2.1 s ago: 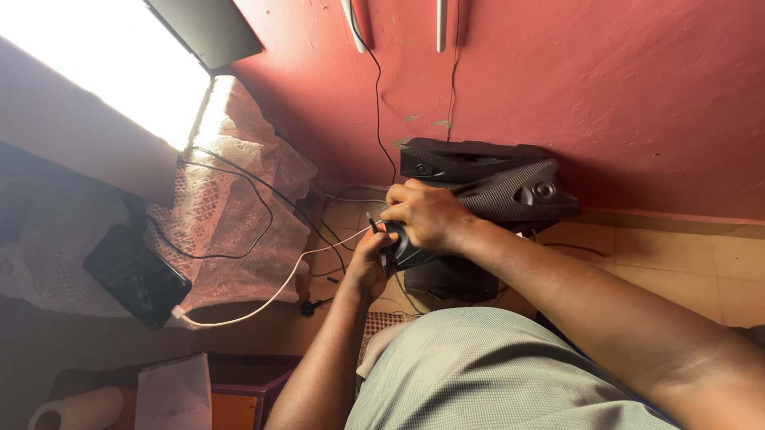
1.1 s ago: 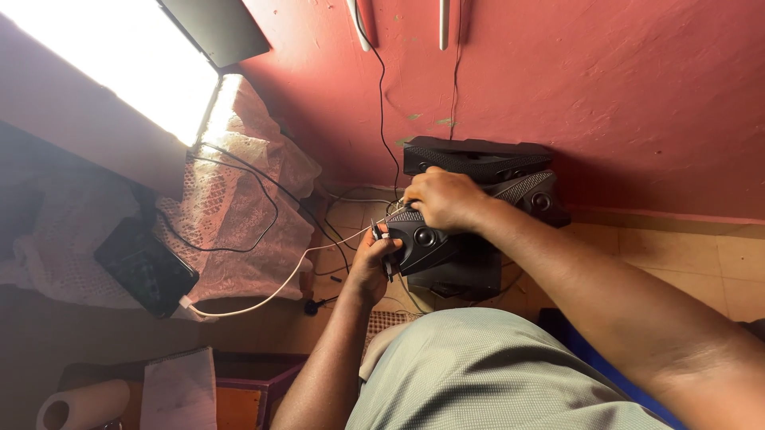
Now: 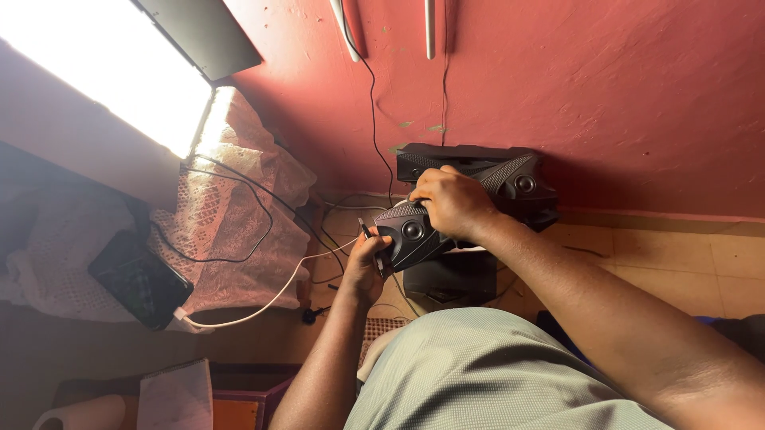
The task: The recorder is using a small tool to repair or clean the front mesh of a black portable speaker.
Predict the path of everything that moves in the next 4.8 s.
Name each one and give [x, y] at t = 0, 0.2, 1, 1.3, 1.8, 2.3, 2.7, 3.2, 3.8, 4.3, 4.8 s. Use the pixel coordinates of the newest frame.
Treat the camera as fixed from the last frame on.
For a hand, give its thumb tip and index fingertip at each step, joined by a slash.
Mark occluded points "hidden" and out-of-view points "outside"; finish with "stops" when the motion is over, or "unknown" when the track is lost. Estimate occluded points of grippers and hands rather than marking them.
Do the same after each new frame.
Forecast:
black mesh-front speaker: [464, 213] [464, 210] [452, 197] [446, 196] [449, 197] [450, 200] [447, 196] [445, 193] [443, 188] stops
left hand: [385, 238]/[386, 233] [385, 238]/[385, 232] [374, 232]/[383, 230] [371, 231]/[381, 229] [373, 229]/[383, 227] [378, 231]/[384, 230] [372, 227]/[381, 226] [371, 226]/[378, 224] [370, 225]/[379, 223] stops
right hand: [424, 204]/[415, 202] [407, 217]/[393, 218] [400, 238]/[394, 233] [411, 240]/[402, 238] [401, 230]/[390, 223] [407, 228]/[396, 224] [407, 231]/[397, 229] [419, 210]/[410, 207] [411, 234]/[398, 219] [411, 228]/[394, 219] [396, 226]/[384, 219]

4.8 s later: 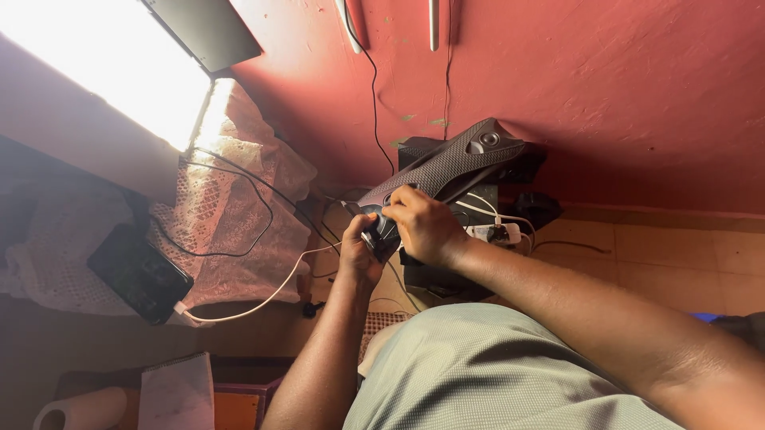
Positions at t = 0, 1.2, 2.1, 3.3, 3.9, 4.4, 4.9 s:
right hand: [399, 219]/[386, 212] [405, 226]/[402, 215] [410, 232]/[400, 227] [410, 233]/[401, 228] [415, 211]/[416, 206] [408, 224]/[405, 218] [439, 180]/[433, 173]

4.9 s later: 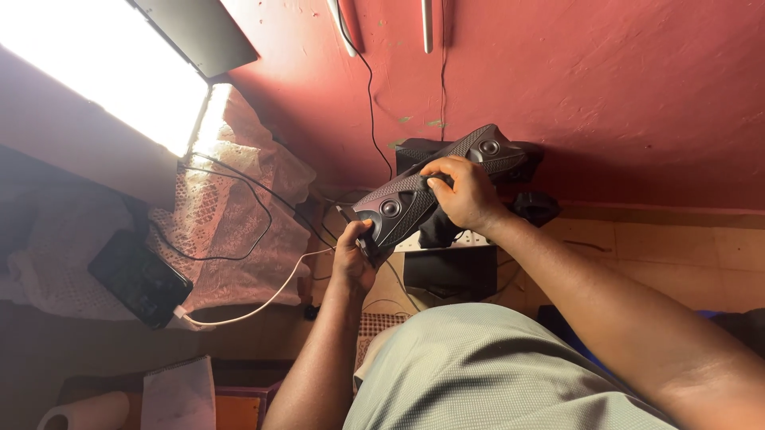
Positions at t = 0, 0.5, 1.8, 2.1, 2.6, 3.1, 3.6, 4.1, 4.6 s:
black mesh-front speaker: [438, 185] [445, 190] [447, 196] stops
black cloth: [440, 225] hidden [443, 241] [439, 238] [440, 233] [439, 233] [437, 254] [443, 240] [442, 247]
right hand: [431, 181]/[425, 174] [414, 204]/[414, 206] [417, 206]/[415, 198] [420, 199]/[423, 194] [419, 205]/[433, 209] [420, 197]/[419, 192] [427, 215]/[417, 207] [426, 206]/[434, 215] [430, 212]/[419, 204]

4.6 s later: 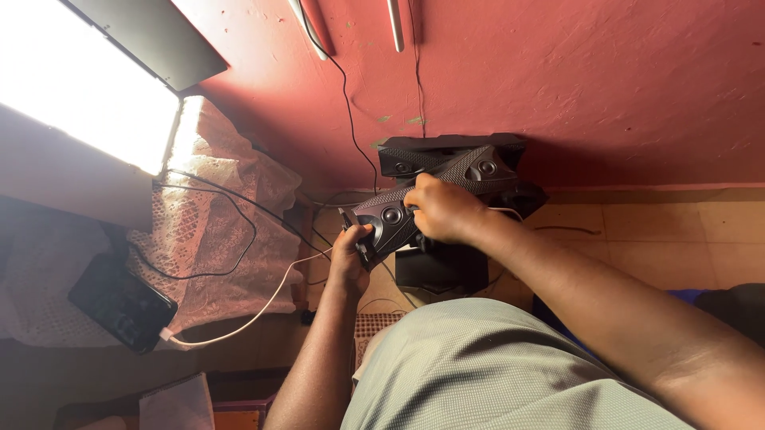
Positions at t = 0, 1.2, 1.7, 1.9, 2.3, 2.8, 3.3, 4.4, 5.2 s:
black mesh-front speaker: [438, 197] [434, 191] [434, 189] [435, 192] [431, 189] [433, 188] [429, 190] [448, 185] [445, 203]
black cloth: [433, 247] [427, 260] [424, 256] [422, 235] [405, 297] [409, 282] [433, 220] [465, 223] [477, 225]
left hand: [363, 227]/[371, 225] [360, 226]/[369, 224] [360, 226]/[369, 224] [363, 229]/[371, 226] [359, 228]/[363, 230] [358, 227]/[366, 226] [358, 228]/[363, 227] [366, 233]/[374, 218] [423, 261]/[425, 252]
right hand: [419, 213]/[408, 206] [406, 217]/[404, 210] [405, 219]/[399, 216] [414, 201]/[411, 195] [380, 281]/[373, 274] [385, 247]/[377, 239] [441, 196]/[434, 189] [459, 183]/[452, 186] [462, 188]/[479, 196]

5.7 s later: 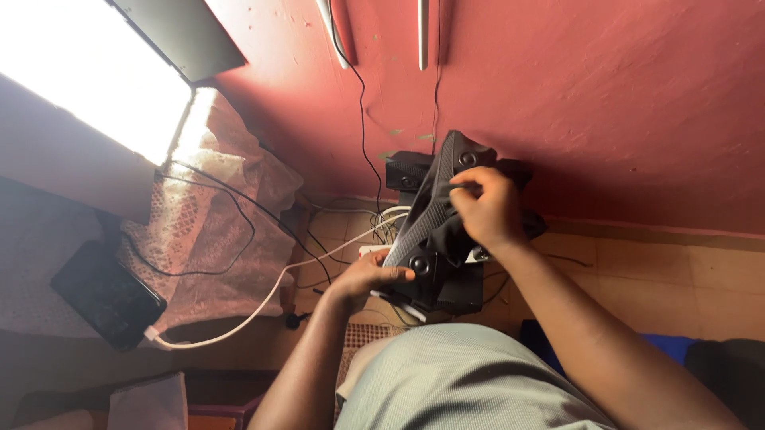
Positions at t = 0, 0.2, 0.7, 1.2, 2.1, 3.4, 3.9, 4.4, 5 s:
black mesh-front speaker: [440, 219] [443, 221] [446, 216] [425, 213] [425, 218] [425, 216] [423, 214] [423, 209] [419, 208]
black cloth: [454, 233] [485, 183] [500, 190] [437, 228] [423, 269] [431, 262] [429, 262] [431, 262] [412, 291]
left hand: [409, 275]/[412, 260] [411, 279]/[416, 262] [414, 269]/[418, 257] [399, 261]/[402, 258] [396, 265]/[395, 253] [394, 265]/[393, 255] [395, 264]/[393, 255] [378, 257]/[388, 246] [359, 246]/[378, 246]
right hand: [457, 191]/[455, 182] [502, 161]/[501, 155] [518, 166]/[518, 163] [429, 200]/[429, 194] [395, 229]/[385, 230] [399, 221]/[389, 218] [398, 226]/[389, 223] [400, 225]/[391, 220] [371, 258]/[363, 250]

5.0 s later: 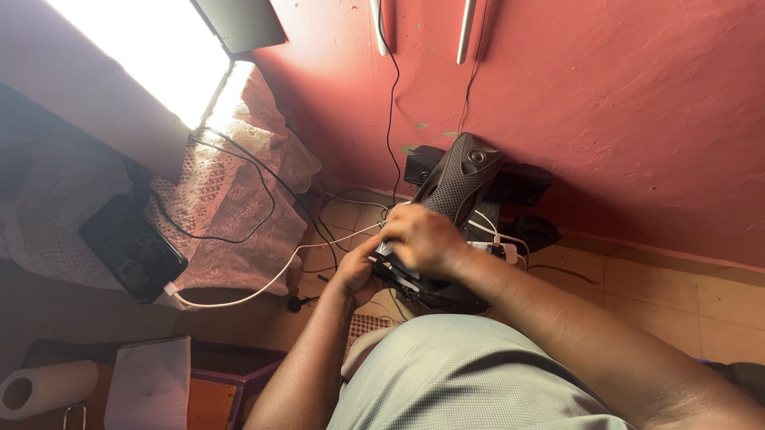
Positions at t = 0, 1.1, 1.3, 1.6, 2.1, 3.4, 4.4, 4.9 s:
black cloth: [430, 284] [424, 265] [428, 274] [441, 265] [444, 264] [439, 269] [452, 268] [431, 287]
right hand: [393, 246]/[386, 238] [388, 226]/[388, 221] [403, 234]/[388, 230] [415, 227]/[405, 219] [418, 232]/[408, 225] [419, 226]/[405, 224] [419, 213]/[418, 205] [399, 243]/[389, 239]

